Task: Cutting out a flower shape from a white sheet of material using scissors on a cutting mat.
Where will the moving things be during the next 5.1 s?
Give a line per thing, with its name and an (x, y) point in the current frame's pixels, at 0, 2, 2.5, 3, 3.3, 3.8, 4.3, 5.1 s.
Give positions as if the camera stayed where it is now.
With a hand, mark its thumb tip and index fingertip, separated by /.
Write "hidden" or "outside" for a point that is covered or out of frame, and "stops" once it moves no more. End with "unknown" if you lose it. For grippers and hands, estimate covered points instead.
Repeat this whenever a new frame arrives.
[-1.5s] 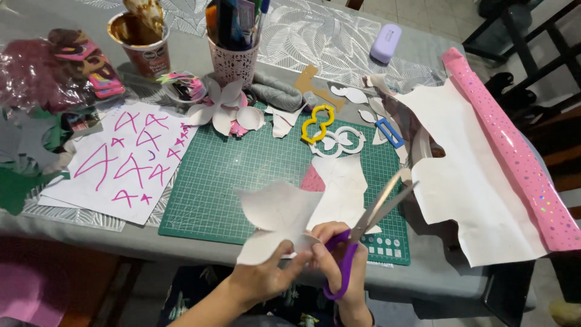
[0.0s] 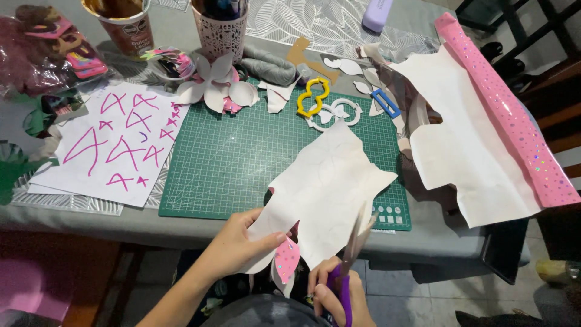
purple-handled scissors: (345, 268) hidden hidden hidden (291, 287) (288, 286) (290, 288) (290, 282)
white sheet with traced flower outlines: (329, 189) (332, 198) (334, 199) (334, 199) (333, 199) (331, 201) stops
white and pink dotted flower cutout: (277, 256) (277, 301) (278, 302) (279, 301) (274, 300) (272, 297) (273, 298) (268, 295)
left hand: (285, 236)/(288, 227) (288, 282)/(284, 286) (288, 282)/(286, 285) (288, 282)/(285, 286) (285, 277)/(281, 283) (280, 269)/(278, 277) (278, 268)/(279, 276) (275, 262)/(275, 275)

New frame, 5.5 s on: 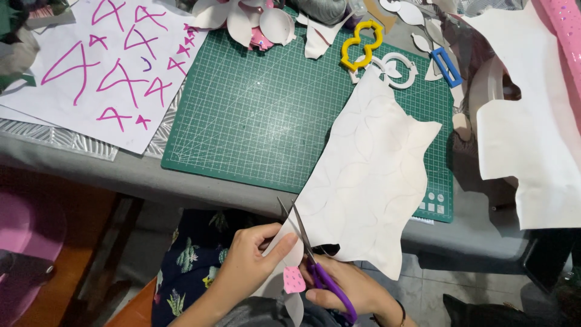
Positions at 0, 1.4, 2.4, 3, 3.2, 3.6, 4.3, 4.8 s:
purple-handled scissors: (310, 258) (316, 251) hidden (321, 220) (312, 208) (315, 204) (337, 167) (381, 189)
white sheet with traced flower outlines: (372, 175) (354, 166) (348, 170) (349, 154) (348, 151) (349, 146) (353, 145) (353, 145)
white and pink dotted flower cutout: (287, 275) (284, 277) (271, 270) (260, 265) (255, 259) (253, 254) (267, 228) (288, 231)
left hand: (296, 237)/(280, 257) (286, 234)/(268, 259) (277, 224)/(258, 244) (278, 222)/(280, 248) (277, 218)/(261, 249) (279, 212)/(256, 242) (275, 208)/(272, 196) (287, 211)/(285, 199)
right hand: (305, 294)/(317, 283) (313, 284)/(328, 273) unknown

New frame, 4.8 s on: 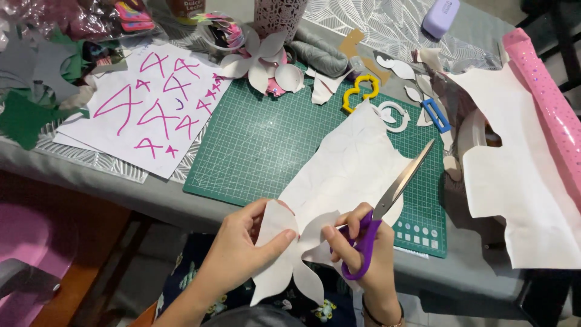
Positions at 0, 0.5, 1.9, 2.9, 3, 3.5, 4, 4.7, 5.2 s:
purple-handled scissors: (376, 216) (385, 219) (425, 257) (429, 223) (426, 221) (425, 216) (435, 226) (435, 226) (382, 230)
white and pink dotted flower cutout: (292, 252) (294, 252) (302, 239) (310, 236) (311, 236) (311, 235) (311, 232) (314, 286) (347, 263)
left hand: (293, 233)/(290, 222) (296, 241)/(298, 221) (297, 261)/(296, 266) (304, 216)/(303, 186) (302, 213)/(302, 186) (292, 205)/(300, 182) (297, 216)/(301, 188) (327, 216)/(347, 240) (357, 232)/(351, 240)
right hand: (327, 227)/(351, 239) (334, 228)/(359, 240) (362, 259)/(391, 262) (374, 222)/(398, 229) (373, 218)/(396, 225) (373, 217)/(393, 219) (380, 225)/(401, 229) (373, 236)/(399, 236) (371, 222)/(369, 214)

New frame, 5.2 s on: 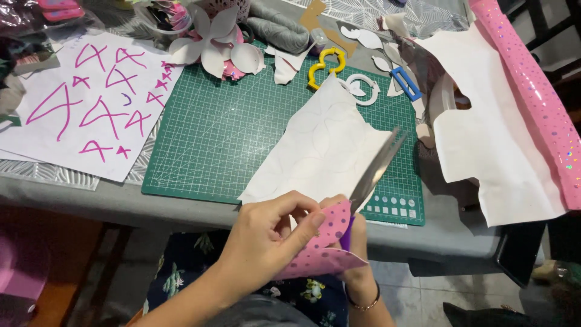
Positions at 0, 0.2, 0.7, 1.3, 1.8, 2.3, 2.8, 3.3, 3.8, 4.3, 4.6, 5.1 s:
purple-handled scissors: (352, 211) (335, 232) (327, 239) (326, 245) (327, 248) (328, 248) (331, 249) (333, 249) (378, 227) (392, 225) (396, 257) (397, 224)
white and pink dotted flower cutout: (318, 250) (312, 253) (313, 256) (312, 259) (314, 262) (313, 263) (313, 265) (315, 266) (308, 241) (297, 213) (317, 195) (294, 187)
left hand: (323, 217)/(319, 226) (312, 211)/(308, 222) (326, 216)/(323, 220) (327, 219)/(324, 220) (328, 222)/(325, 223) (328, 222)/(328, 222) (327, 225)/(324, 228) (330, 226)/(329, 227) (314, 203)/(318, 210) (288, 199)/(297, 198) (275, 241)/(259, 219) (303, 207)/(311, 203)
right hand: (338, 204)/(339, 196) (322, 212)/(326, 204) (313, 251)/(318, 245) (308, 303)/(315, 297) outside/(320, 323) unknown

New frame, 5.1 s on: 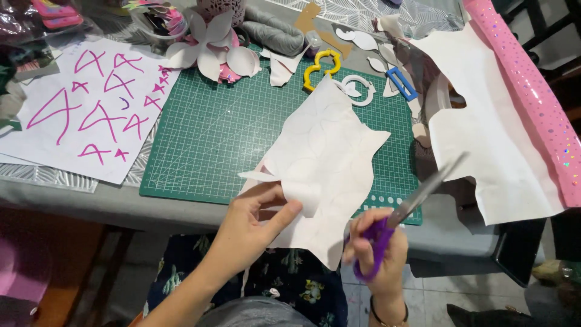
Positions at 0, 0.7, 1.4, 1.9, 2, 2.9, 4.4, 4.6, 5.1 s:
purple-handled scissors: (392, 223) (316, 250) (321, 259) (322, 262) (323, 261) (328, 261) (331, 256) (334, 255) (345, 220)
white and pink dotted flower cutout: (290, 187) (292, 162) (298, 172) (303, 176) (301, 176) (310, 184) (316, 195) (317, 192) (329, 166)
left hand: (299, 206)/(307, 203) (305, 209)/(299, 215) (311, 220)/(301, 229) (319, 226)/(311, 250) (320, 227)/(309, 252) (330, 227)/(314, 255) (323, 220)/(298, 242) (322, 218)/(298, 236) (338, 193)/(330, 168)
right hand: (353, 242)/(357, 232) (306, 298)/(305, 275) (302, 302)/(306, 287) (307, 307)/(299, 291) (308, 306)/(297, 292) (311, 305)/(308, 285) (321, 301)/(325, 287) (319, 295)/(328, 287) (340, 257)/(336, 254)

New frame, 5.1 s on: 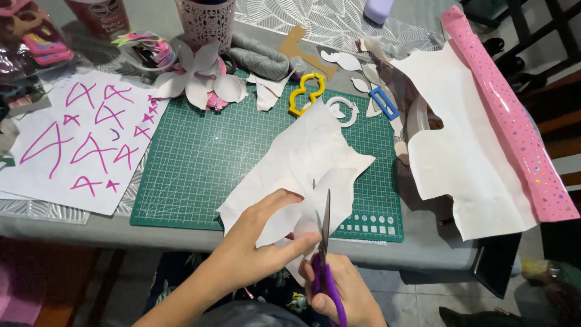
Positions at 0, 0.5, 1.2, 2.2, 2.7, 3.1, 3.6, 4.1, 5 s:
purple-handled scissors: (322, 256) (334, 230) (332, 231) (331, 232) (329, 235) (330, 235) (328, 234) (330, 231) (333, 229)
white and pink dotted flower cutout: (307, 205) (327, 180) (326, 182) (326, 190) (329, 193) (331, 193) (336, 195) (345, 194) (341, 191)
left hand: (315, 233)/(309, 206) (317, 195)/(321, 167) (314, 201)/(319, 158) (317, 200)/(311, 204) (324, 200)/(321, 205) (328, 200)/(326, 203) (332, 203)/(324, 198) (343, 198)/(340, 201) (341, 191)/(329, 199)
right hand: (315, 299)/(316, 287) (326, 264)/(320, 263) (323, 264)/(324, 264) (320, 268)/(330, 266) (317, 262)/(319, 264) (309, 259)/(318, 259) (308, 253)/(316, 255) (309, 250)/(312, 249) (311, 246)/(319, 240)

